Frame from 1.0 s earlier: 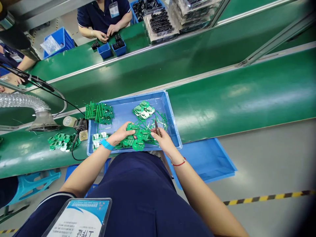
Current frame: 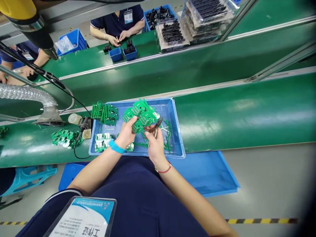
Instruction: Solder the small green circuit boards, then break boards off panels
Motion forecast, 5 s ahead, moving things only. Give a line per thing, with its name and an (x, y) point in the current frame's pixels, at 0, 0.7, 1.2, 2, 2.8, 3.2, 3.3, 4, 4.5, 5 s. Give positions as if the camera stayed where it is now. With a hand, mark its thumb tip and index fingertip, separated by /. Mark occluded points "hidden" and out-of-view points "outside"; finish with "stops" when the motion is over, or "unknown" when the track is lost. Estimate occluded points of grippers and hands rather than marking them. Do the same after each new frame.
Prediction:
small cutting pliers: (157, 126) (156, 145) (160, 145) (166, 140) (159, 137) (168, 137) (172, 139) (170, 143) (160, 145) (162, 150)
green circuit board panel: (141, 116) (138, 133) (141, 131) (140, 133) (147, 140) (150, 116) (151, 112) (148, 112) stops
left hand: (137, 116)/(138, 117) (136, 129)/(135, 131) (140, 132)/(137, 128) (140, 135)/(139, 130) (143, 137)/(140, 134) (146, 116)/(143, 112) (146, 111)/(144, 108) (127, 112)/(122, 107) (114, 111)/(111, 107) (112, 108)/(111, 106)
right hand: (148, 132)/(151, 127) (152, 150)/(148, 146) (159, 150)/(151, 143) (167, 146)/(164, 139) (152, 140)/(152, 139) (161, 138)/(163, 137) (165, 140)/(167, 140) (164, 145)/(165, 143) (154, 148)/(156, 145) (156, 153)/(158, 149)

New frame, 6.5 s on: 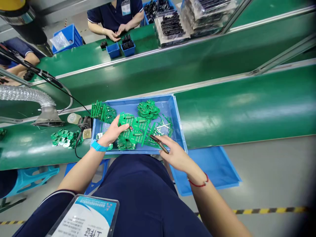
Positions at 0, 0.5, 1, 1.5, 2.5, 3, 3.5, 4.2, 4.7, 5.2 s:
small cutting pliers: (159, 144) (162, 144) (161, 137) (161, 143) (166, 132) (155, 126) (156, 142) (161, 145) (166, 144) (169, 146)
green circuit board panel: (134, 130) (140, 129) (147, 135) (147, 133) (155, 134) (140, 115) (131, 130) (141, 130) (128, 126) (127, 114)
left hand: (130, 125)/(128, 118) (136, 125)/(136, 125) (142, 132)/(138, 126) (143, 128)/(140, 125) (139, 124)/(141, 124) (136, 116)/(137, 116) (130, 129)/(129, 128) (140, 129)/(138, 130) (130, 125)/(124, 128) (128, 113)/(126, 113)
right hand: (161, 150)/(151, 137) (160, 149)/(153, 141) (166, 144)/(160, 139) (163, 148)/(155, 141) (157, 133)/(156, 127) (145, 131)/(148, 123) (156, 147)/(147, 140) (160, 149)/(152, 141) (166, 147)/(164, 144) (175, 151)/(172, 144)

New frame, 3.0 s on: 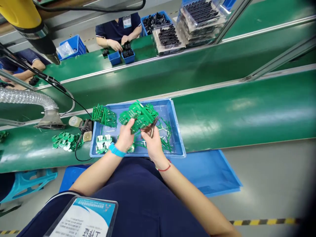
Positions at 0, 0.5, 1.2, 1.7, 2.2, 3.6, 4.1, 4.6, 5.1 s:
small cutting pliers: (153, 128) (153, 143) (159, 147) (164, 147) (167, 149) (160, 154) (157, 150) (149, 147) (162, 144)
green circuit board panel: (138, 117) (130, 130) (139, 130) (127, 128) (126, 117) stops
green circuit board panel: hidden hidden hidden hidden hidden (107, 115) (116, 120) (132, 130) (139, 123)
left hand: (134, 118)/(136, 118) (129, 130)/(128, 130) (139, 131)/(137, 132) (129, 127)/(124, 130) (127, 116)/(126, 116) (110, 118)/(108, 115) (109, 114)/(108, 116) (127, 118)/(123, 120) (131, 123)/(127, 124)
right hand: (144, 133)/(147, 125) (153, 148)/(146, 141) (158, 150)/(150, 143) (164, 150)/(163, 147) (173, 154)/(170, 147) (163, 159)/(159, 149) (158, 157)/(152, 144) (148, 152)/(141, 145) (161, 148)/(159, 141)

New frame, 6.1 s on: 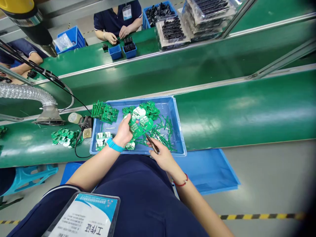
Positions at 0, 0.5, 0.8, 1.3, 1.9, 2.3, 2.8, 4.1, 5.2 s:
small cutting pliers: (153, 144) (163, 151) (165, 150) (164, 154) (162, 154) (162, 151) (153, 144) (165, 141) (153, 145)
green circuit board panel: (141, 122) (124, 118) (128, 111) (123, 107) (129, 111) stops
green circuit board panel: hidden hidden hidden hidden hidden (108, 111) (115, 113) (138, 141) (139, 122)
left hand: (130, 113)/(133, 116) (118, 117)/(119, 116) (119, 106)/(120, 108) (119, 103)/(118, 104) (124, 103)/(124, 103) (113, 112)/(110, 108) (110, 112)/(108, 112) (139, 134)/(137, 135) (131, 117)/(132, 114)
right hand: (151, 150)/(146, 139) (166, 153)/(160, 149) (171, 155)/(166, 149) (169, 157)/(164, 150) (167, 160)/(162, 150) (166, 156)/(162, 147) (155, 150)/(149, 139) (163, 146)/(161, 138) (150, 152)/(146, 141)

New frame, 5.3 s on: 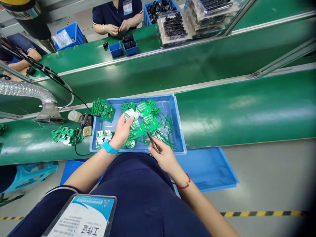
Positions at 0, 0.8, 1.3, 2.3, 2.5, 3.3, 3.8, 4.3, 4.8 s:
small cutting pliers: (153, 143) (169, 147) (164, 149) (154, 143) (155, 150) (159, 142) (166, 145) (162, 149) (164, 151)
green circuit board panel: (141, 118) (128, 108) (129, 109) (129, 109) (129, 109) (129, 109) hidden hidden hidden
green circuit board panel: hidden hidden (107, 108) (131, 131) (133, 136) (150, 118) (131, 112) (126, 111) (127, 108)
left hand: (134, 116)/(134, 115) (122, 105)/(123, 107) (114, 109)/(111, 106) (131, 124)/(128, 125) (134, 125)/(130, 125) (143, 121)/(140, 121) (128, 117)/(125, 117) (121, 116)/(123, 117) (128, 110)/(130, 111)
right hand: (149, 147)/(146, 139) (175, 153)/(170, 145) (168, 153)/(163, 144) (150, 147)/(146, 140) (149, 155)/(148, 157) (155, 144)/(152, 137) (172, 150)/(168, 145) (167, 154)/(162, 145) (169, 156)/(163, 146)

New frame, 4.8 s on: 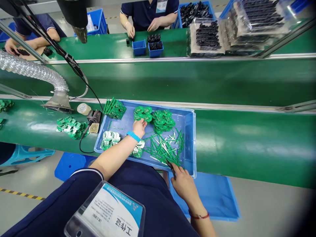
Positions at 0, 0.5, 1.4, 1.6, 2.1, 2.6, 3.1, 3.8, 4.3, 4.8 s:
small cutting pliers: (172, 169) (172, 169) (171, 164) (171, 163) (163, 156) (167, 163) (160, 158) (167, 162) (171, 164) (179, 163)
green circuit board panel: hidden hidden (118, 108) (118, 110) (147, 130) (151, 133) (160, 134) (165, 137) (160, 135) (142, 127)
left hand: (142, 116)/(142, 117) (137, 110)/(137, 110) (122, 110)/(120, 105) (118, 110)/(117, 107) (139, 119)/(137, 120) (145, 130)/(141, 130) (160, 141)/(157, 143) (158, 129)/(157, 131) (156, 127)/(154, 131) (142, 131)/(139, 130)
right hand: (177, 176)/(172, 163) (176, 175)/(172, 163) (173, 171)/(173, 160) (173, 171)/(171, 159) (162, 164)/(158, 147) (165, 167)/(160, 155) (162, 167)/(157, 152) (167, 166)/(160, 156) (171, 166)/(165, 156) (176, 166)/(174, 158)

